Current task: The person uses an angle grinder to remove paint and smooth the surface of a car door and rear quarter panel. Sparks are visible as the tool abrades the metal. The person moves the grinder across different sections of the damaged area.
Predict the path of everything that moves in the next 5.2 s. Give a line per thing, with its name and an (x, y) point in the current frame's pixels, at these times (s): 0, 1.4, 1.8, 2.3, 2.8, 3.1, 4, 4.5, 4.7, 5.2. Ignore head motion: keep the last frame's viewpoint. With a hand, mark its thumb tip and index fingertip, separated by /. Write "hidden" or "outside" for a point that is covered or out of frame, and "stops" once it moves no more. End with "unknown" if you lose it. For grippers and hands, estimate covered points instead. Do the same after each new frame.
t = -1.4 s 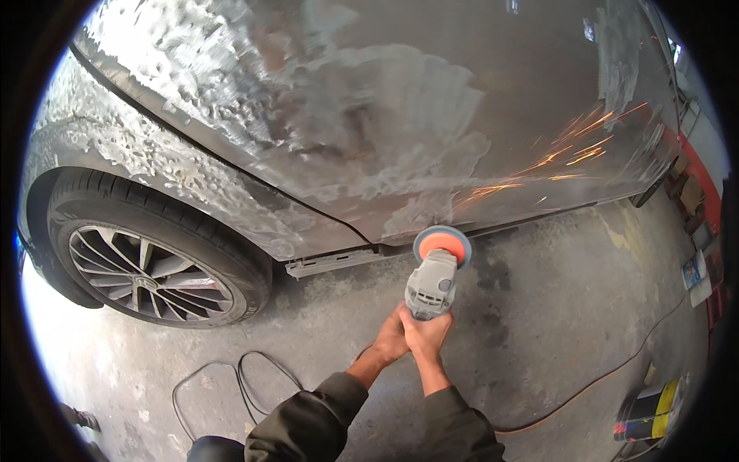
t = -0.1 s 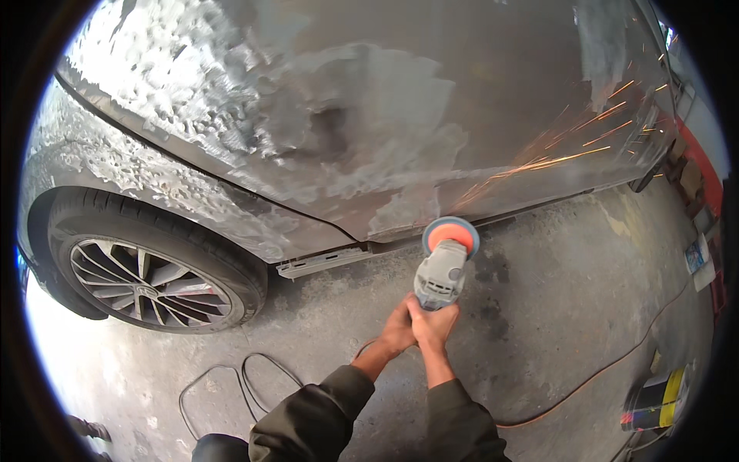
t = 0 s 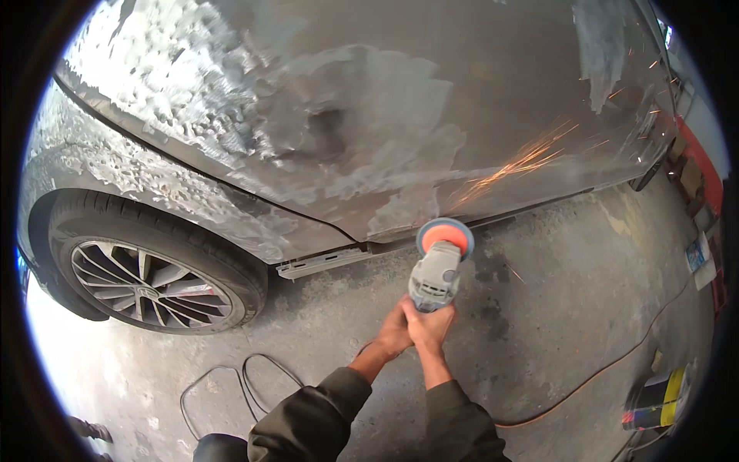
angle grinder with orange disc: (436, 270) (418, 274) (404, 275) (401, 268) (419, 273) (429, 252) (466, 241) (461, 243) (455, 243) (449, 241)
left hand: (432, 328)/(422, 297) (424, 332)/(417, 304) (421, 333)/(413, 308) (418, 332)/(398, 306) (414, 340)/(392, 310) (419, 330)/(395, 298) (453, 313)/(426, 274) (448, 316)/(423, 277) (441, 319)/(418, 281) (436, 320)/(410, 281)
right hand: (401, 302)/(428, 285) (387, 310)/(420, 284) (383, 311)/(414, 285) (380, 305)/(398, 286) (394, 300)/(406, 290) (403, 282)/(411, 273) (445, 259)/(444, 261) (438, 264)/(441, 262) (432, 267)/(435, 264) (425, 268)/(428, 265)

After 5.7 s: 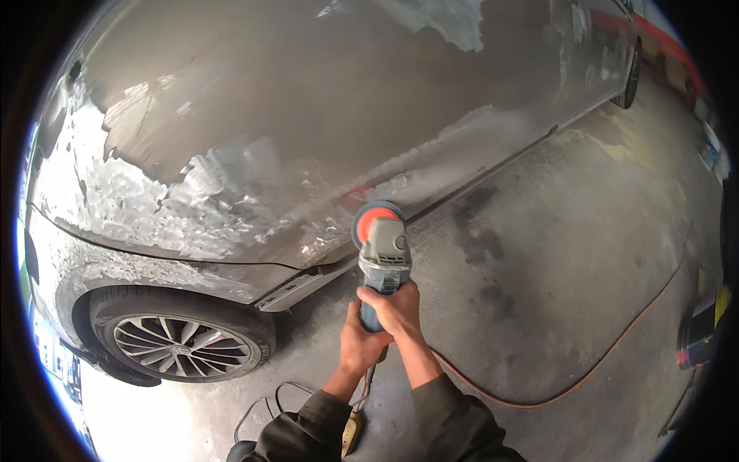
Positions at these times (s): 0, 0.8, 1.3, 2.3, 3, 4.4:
angle grinder with orange disc: (382, 258) (424, 223) (426, 217) (386, 255) (393, 242) (370, 260)
left hand: (398, 328)/(370, 301) (423, 300)/(393, 265) (425, 298)/(393, 262) (395, 327)/(366, 298) (398, 319)/(371, 287) (380, 333)/(358, 305)
right hand: (360, 286)/(374, 278) (398, 248)/(403, 250) (400, 240)/(403, 244) (363, 282)/(374, 280) (367, 269)/(379, 267) (348, 286)/(363, 283)

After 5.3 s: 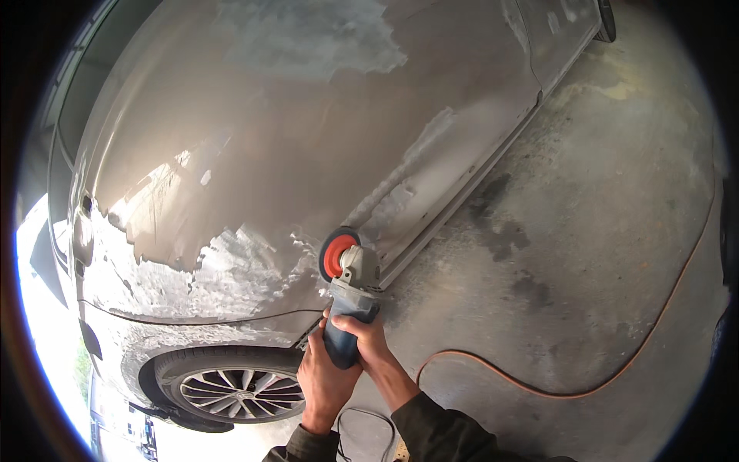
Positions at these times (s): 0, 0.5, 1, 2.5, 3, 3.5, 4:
angle grinder with orange disc: (350, 291) (404, 222) (418, 207) (391, 245) (364, 280) (363, 281) (335, 304)
left hand: (360, 357)/(324, 323) (395, 301)/(360, 259) (404, 286)/(370, 242) (407, 319)/(366, 284) (387, 348)/(346, 318) (380, 352)/(341, 322) (362, 372)/(323, 349)
right hand: (335, 317)/(331, 307) (382, 249)/(373, 242) (398, 227)/(383, 226) (371, 268)/(374, 267) (345, 306)/(351, 299) (340, 311)/(345, 309) (316, 339)/(323, 331)

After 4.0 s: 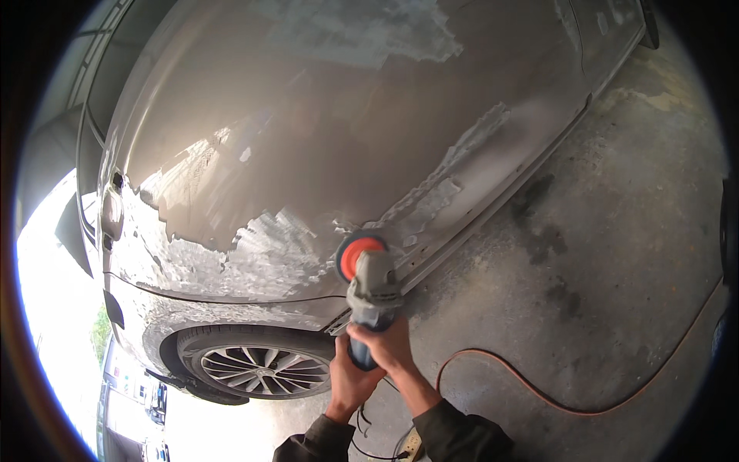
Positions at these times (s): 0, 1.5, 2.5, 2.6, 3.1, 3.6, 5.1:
angle grinder with orange disc: (371, 292) (344, 310) (346, 308) (348, 310) (354, 309) (356, 310) (389, 341)
left hand: (389, 363)/(353, 336) (369, 373)/(334, 348) (367, 376)/(330, 346) (367, 376)/(331, 347) (369, 376)/(333, 348) (372, 376)/(337, 350) (400, 401)/(369, 375)
right hand: (347, 326)/(355, 318) (325, 340)/(336, 328) (325, 338)/(333, 333) (326, 339)/(334, 335) (330, 337)/(337, 334) (335, 337)/(340, 332) (368, 367)/(373, 362)

